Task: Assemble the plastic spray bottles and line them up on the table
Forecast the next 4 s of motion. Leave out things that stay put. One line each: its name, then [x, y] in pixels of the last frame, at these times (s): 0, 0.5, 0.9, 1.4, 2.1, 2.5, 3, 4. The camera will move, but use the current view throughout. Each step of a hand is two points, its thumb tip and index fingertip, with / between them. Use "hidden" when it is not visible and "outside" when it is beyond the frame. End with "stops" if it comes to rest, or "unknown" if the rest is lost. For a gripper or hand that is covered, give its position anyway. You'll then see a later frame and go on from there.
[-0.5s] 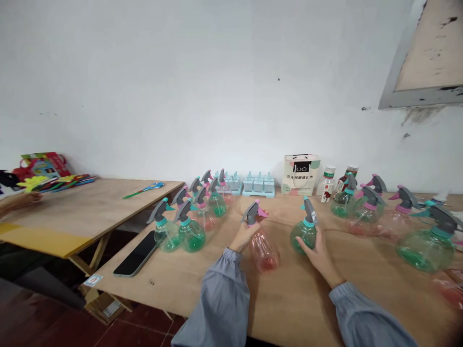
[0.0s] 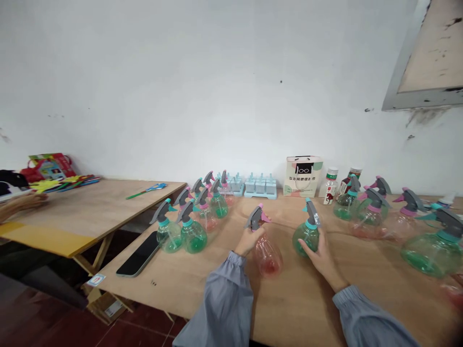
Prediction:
pink spray bottle with pink collar: [265, 246] [267, 245] [267, 244] [267, 244] [248, 225] [245, 222] [241, 193] [243, 191]
green spray bottle with teal collar: [307, 234] [308, 234] [307, 234] [307, 234] [307, 234] [308, 235] [307, 236] [275, 237]
left hand: [269, 227]/[265, 214] [267, 226]/[264, 215] [265, 224]/[262, 213] [265, 226]/[263, 217] [253, 211]/[247, 202] [251, 232]/[237, 218] [245, 199]/[237, 190] [282, 226]/[270, 207]
right hand: [301, 239]/[312, 225] [301, 239]/[311, 225] [301, 239]/[312, 225] [301, 239]/[312, 225] [300, 239]/[312, 225] [301, 239]/[311, 224] [300, 240]/[309, 227] [287, 239]/[293, 219]

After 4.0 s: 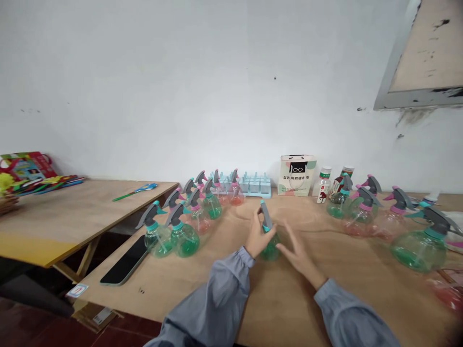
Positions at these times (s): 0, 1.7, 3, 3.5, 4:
green spray bottle with teal collar: [269, 238] [260, 245] [260, 243] [258, 241] [235, 226]
pink spray bottle with pink collar: [360, 215] [300, 241] [297, 240] stops
left hand: [276, 226]/[265, 207] [269, 231]/[268, 222] [262, 225]/[259, 219] [260, 225]/[258, 222] [238, 211]/[235, 207]
right hand: [282, 239]/[287, 219] [291, 241]/[300, 231] stops

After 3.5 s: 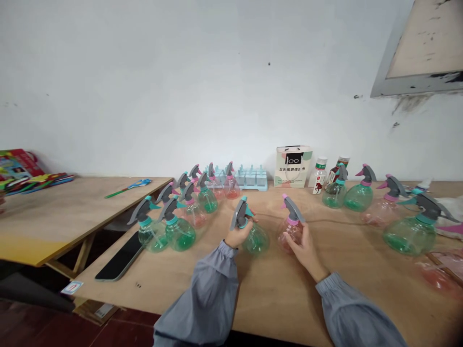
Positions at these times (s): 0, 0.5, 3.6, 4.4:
green spray bottle with teal collar: [253, 232] [230, 219] [223, 195] [223, 195]
pink spray bottle with pink collar: [292, 228] [291, 229] [289, 230] [251, 233]
green spray bottle with teal collar: [335, 190] [335, 190] [335, 190] [316, 203]
left hand: [255, 217]/[253, 214] [233, 203]/[230, 200] [299, 230]/[271, 195] [260, 223]/[259, 208]

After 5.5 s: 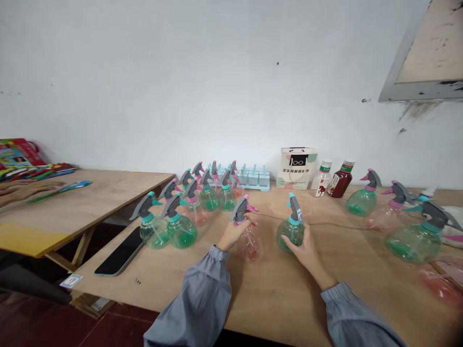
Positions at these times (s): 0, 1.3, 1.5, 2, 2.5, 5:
pink spray bottle with pink collar: [248, 236] [250, 237] [249, 237] [248, 235] [221, 224] [217, 211]
green spray bottle with teal collar: [292, 229] [291, 232] [291, 232] [292, 233] [293, 232] [257, 247]
pink spray bottle with pink collar: [443, 276] [443, 276] [443, 276] [443, 276] [443, 276] [344, 257]
left hand: [255, 219]/[253, 213] [253, 218]/[250, 215] [254, 218]/[251, 214] [253, 221]/[250, 220] [228, 204]/[223, 205] [257, 225]/[252, 207]
right hand: [284, 235]/[296, 221] [285, 237]/[296, 222] [285, 237]/[296, 222] [285, 237]/[296, 222] [285, 237]/[296, 222] [336, 252]/[343, 241]

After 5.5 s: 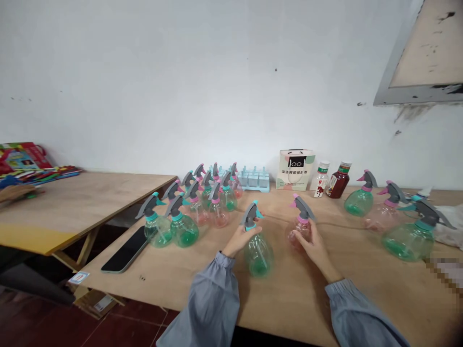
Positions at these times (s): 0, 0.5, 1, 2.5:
green spray bottle with teal collar: [257, 247] hidden hidden [232, 228]

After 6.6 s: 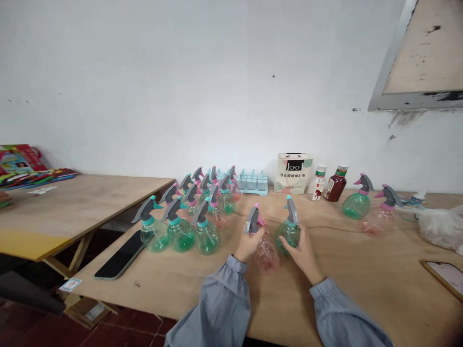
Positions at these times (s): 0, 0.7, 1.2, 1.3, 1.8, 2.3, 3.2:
pink spray bottle with pink collar: [263, 245] [259, 237] [260, 238] [261, 239] [251, 233] [251, 216] [248, 189]
left hand: [267, 225]/[263, 224] [255, 219]/[252, 220] [257, 220]/[254, 223] [260, 221]/[257, 226] [259, 219]/[255, 211] [252, 206]/[241, 193] [253, 195]/[243, 185]

